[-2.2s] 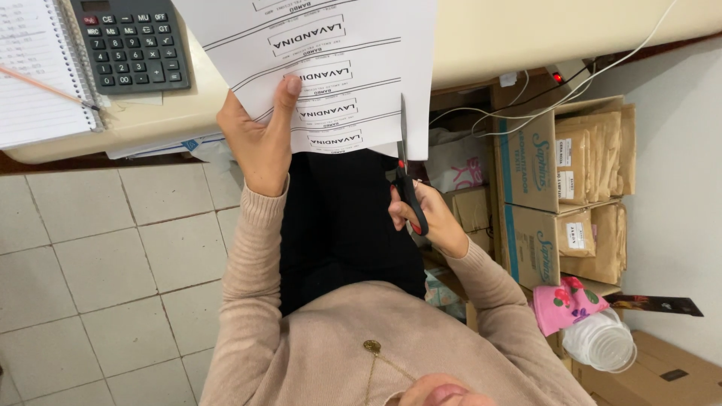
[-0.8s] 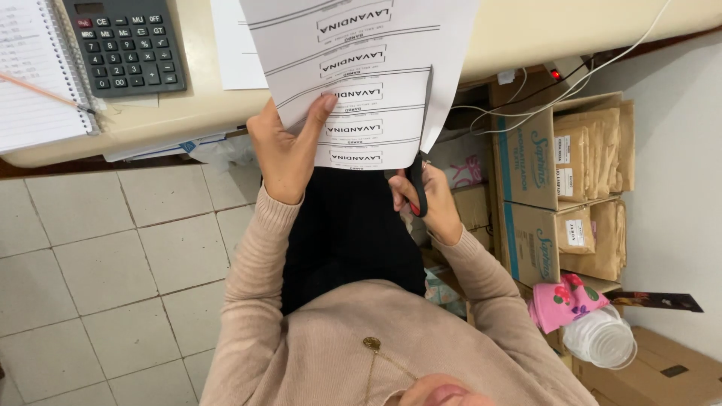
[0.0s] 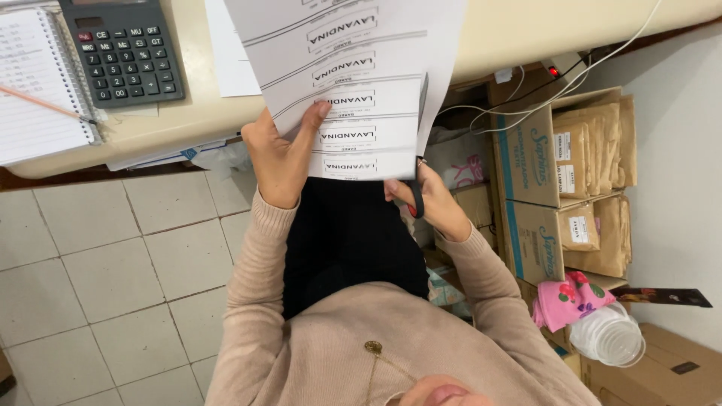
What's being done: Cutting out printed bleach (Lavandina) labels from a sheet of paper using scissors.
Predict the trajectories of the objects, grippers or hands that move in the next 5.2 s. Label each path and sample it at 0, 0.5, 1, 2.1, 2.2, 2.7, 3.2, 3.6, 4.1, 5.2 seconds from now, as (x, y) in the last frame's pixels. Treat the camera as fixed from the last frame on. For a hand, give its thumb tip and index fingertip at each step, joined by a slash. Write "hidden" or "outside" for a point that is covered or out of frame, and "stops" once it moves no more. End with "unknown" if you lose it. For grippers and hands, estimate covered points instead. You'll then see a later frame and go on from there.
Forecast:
printed Lavandina label sheet: (347, 81) (369, 89) (373, 92) (387, 97) (380, 94) (398, 184) (393, 155) (349, 128) (322, 157) (247, 136)
scissors with black and red handles: (419, 156) (430, 137) (429, 154) (434, 168) (427, 181) (597, 136) (539, 106) (556, 115) (549, 140) (378, 213)
left hand: (324, 104)/(311, 94) (340, 114)/(326, 103) (343, 121)/(331, 105) (353, 134)/(344, 121) (350, 134)/(340, 120) (354, 190)/(351, 178) (304, 168)/(303, 142) (313, 238)/(340, 147) (376, 181)/(372, 163) (322, 131)/(302, 119)
right hand: (392, 183)/(392, 177) (399, 168)/(395, 153) (404, 162)/(400, 147) (409, 156)/(410, 136) (407, 158)/(404, 148) (515, 161)/(547, 113) (470, 142)/(485, 131) (466, 130)/(488, 108) (448, 154)/(475, 130) (378, 251)/(371, 235)

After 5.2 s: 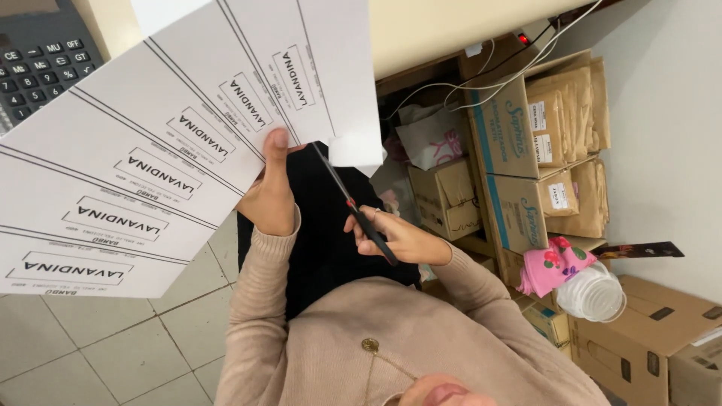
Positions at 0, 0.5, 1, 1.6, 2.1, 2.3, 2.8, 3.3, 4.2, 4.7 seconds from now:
printed Lavandina label sheet: (197, 147) (206, 133) (208, 134) (209, 129) (227, 157) (209, 126) (207, 113) stops
scissors with black and red handles: (354, 209) (364, 178) (362, 173) (364, 169) stops
left hand: (280, 133)/(258, 121) (303, 133)/(293, 124) (307, 135)/(298, 125) (308, 130)/(299, 121) (317, 143)/(323, 141) (307, 132)/(299, 125) (306, 129)/(297, 119) stops
right hand: (356, 249)/(349, 231) (360, 223)/(353, 204) (358, 219)/(352, 205) (355, 213)/(355, 204) (362, 215)/(340, 197) (362, 212)/(346, 192) (359, 215)/(351, 197) stops

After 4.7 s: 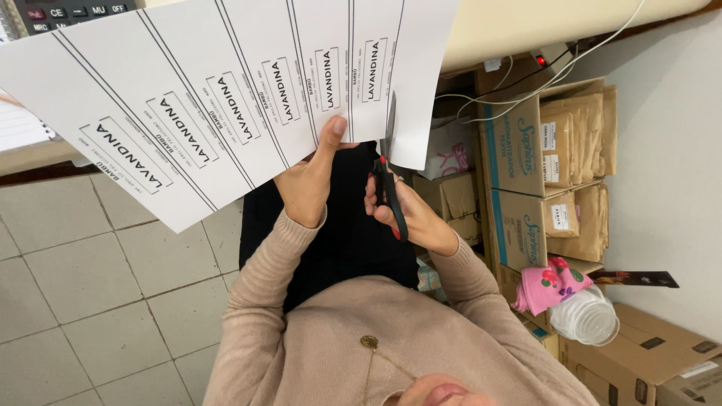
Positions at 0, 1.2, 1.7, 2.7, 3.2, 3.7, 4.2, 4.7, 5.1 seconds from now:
printed Lavandina label sheet: (243, 96) (240, 94) (241, 95) (280, 100) (286, 98) (289, 97) (300, 101) stops
scissors with black and red handles: (384, 165) (385, 163) (386, 163) (403, 155) (406, 155) (410, 155) (421, 144) stops
left hand: (339, 124)/(328, 112) (338, 122)/(329, 111) (338, 122)/(330, 111) (363, 138)/(360, 132) (367, 138)/(364, 130) (368, 143)/(366, 137) (374, 146)/(373, 142) stops
right hand: (373, 211)/(368, 193) (372, 209)/(368, 193) (370, 206)/(373, 201) (382, 192)/(380, 183) (379, 188)/(384, 191) (380, 176)/(380, 183) (387, 166)/(382, 168) stops

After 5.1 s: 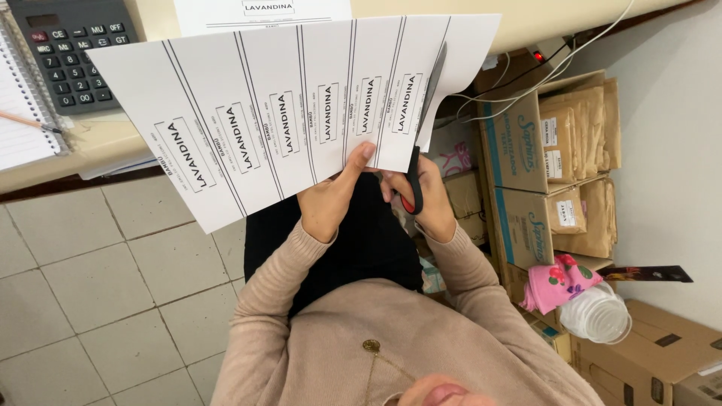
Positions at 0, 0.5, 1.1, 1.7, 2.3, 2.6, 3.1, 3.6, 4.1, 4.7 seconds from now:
printed Lavandina label sheet: (293, 111) (292, 111) (291, 122) (275, 71) outside outside outside outside stops
scissors with black and red handles: (417, 141) (415, 141) (418, 135) (405, 107) outside outside outside outside outside outside
white paper offcut strips: hidden hidden hidden hidden outside outside outside outside outside (471, 213)
left hand: (368, 151)/(366, 145) (366, 150)/(363, 144) (366, 156)/(359, 146) (357, 114)/(349, 104) outside outside outside (390, 30)/outside (404, 32)/(417, 14) (394, 151)/(401, 147)
right hand: (386, 167)/(380, 169) (381, 169)/(375, 170) (387, 164)/(381, 157) (378, 123)/(375, 118) outside/(364, 0) outside outside outside (506, 14)/outside (499, 9)/outside

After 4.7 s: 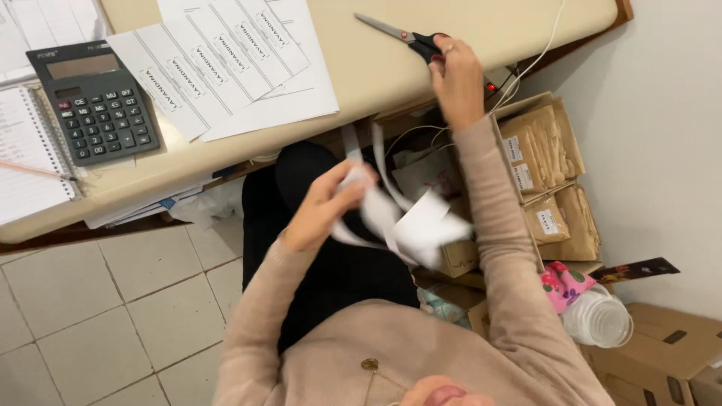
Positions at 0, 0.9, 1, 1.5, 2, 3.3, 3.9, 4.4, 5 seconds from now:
printed Lavandina label sheet: (209, 62) (209, 62) (209, 62) (209, 62) (209, 62) (209, 62) (209, 62) (250, 61) (294, 82)
scissors with black and red handles: (411, 38) (431, 66) stops
white paper offcut strips: (400, 220) (347, 310) (310, 320) (167, 389) outside hidden hidden hidden hidden
left hand: (362, 185)/(368, 181) (362, 297)/(335, 244) (325, 293)/(296, 257) (148, 372)/(145, 356) outside (137, 319)/(134, 320) (217, 125)/(193, 105) (189, 53)/(172, 39) (205, 77)/(187, 61)
right hand: (435, 60)/(437, 38) (334, 257)/(323, 244) (302, 286)/(289, 270) (331, 217)/(337, 206) (425, 219)/(439, 213) (286, 174)/(302, 175) (320, 134)/(312, 118) (300, 98)/(297, 81) (363, 58)/(371, 39)

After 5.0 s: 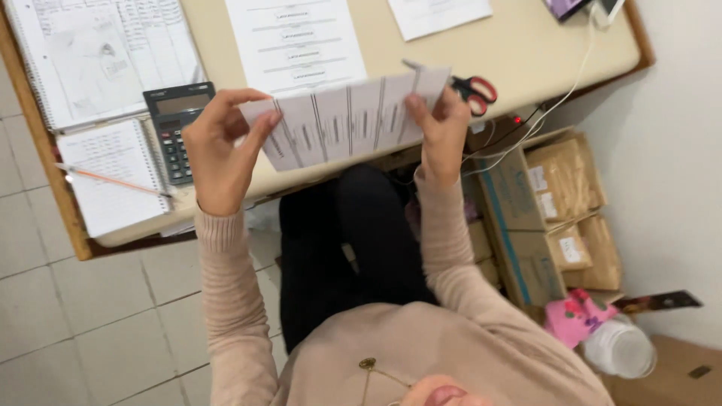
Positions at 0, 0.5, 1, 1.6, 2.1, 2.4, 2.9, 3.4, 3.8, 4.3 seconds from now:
printed Lavandina label sheet: (347, 118) (402, 183) (410, 188) (408, 187) (407, 188) (407, 187) (405, 188) (413, 191) (405, 139) (391, 109)
scissors with black and red handles: (463, 88) (463, 88) (463, 88) (463, 88) (463, 88) (463, 88) (463, 88) (463, 88) (463, 88) (457, 115)
left hand: (278, 114)/(266, 102) (349, 180)/(339, 175) (353, 188)/(342, 184) (348, 187)/(337, 187) (348, 188)/(337, 188) (346, 188)/(336, 189) (347, 189)/(337, 187) (377, 262)/(376, 226) (416, 177)/(410, 163) (396, 133)/(396, 130)
right hand: (406, 100)/(412, 84) (458, 165)/(462, 157) (462, 173)/(467, 162) (464, 174)/(468, 163) (462, 175)/(467, 164) (462, 175)/(467, 164) (459, 174)/(464, 165) (483, 163)/(487, 155) (481, 140)/(485, 137) (465, 93)/(462, 86)

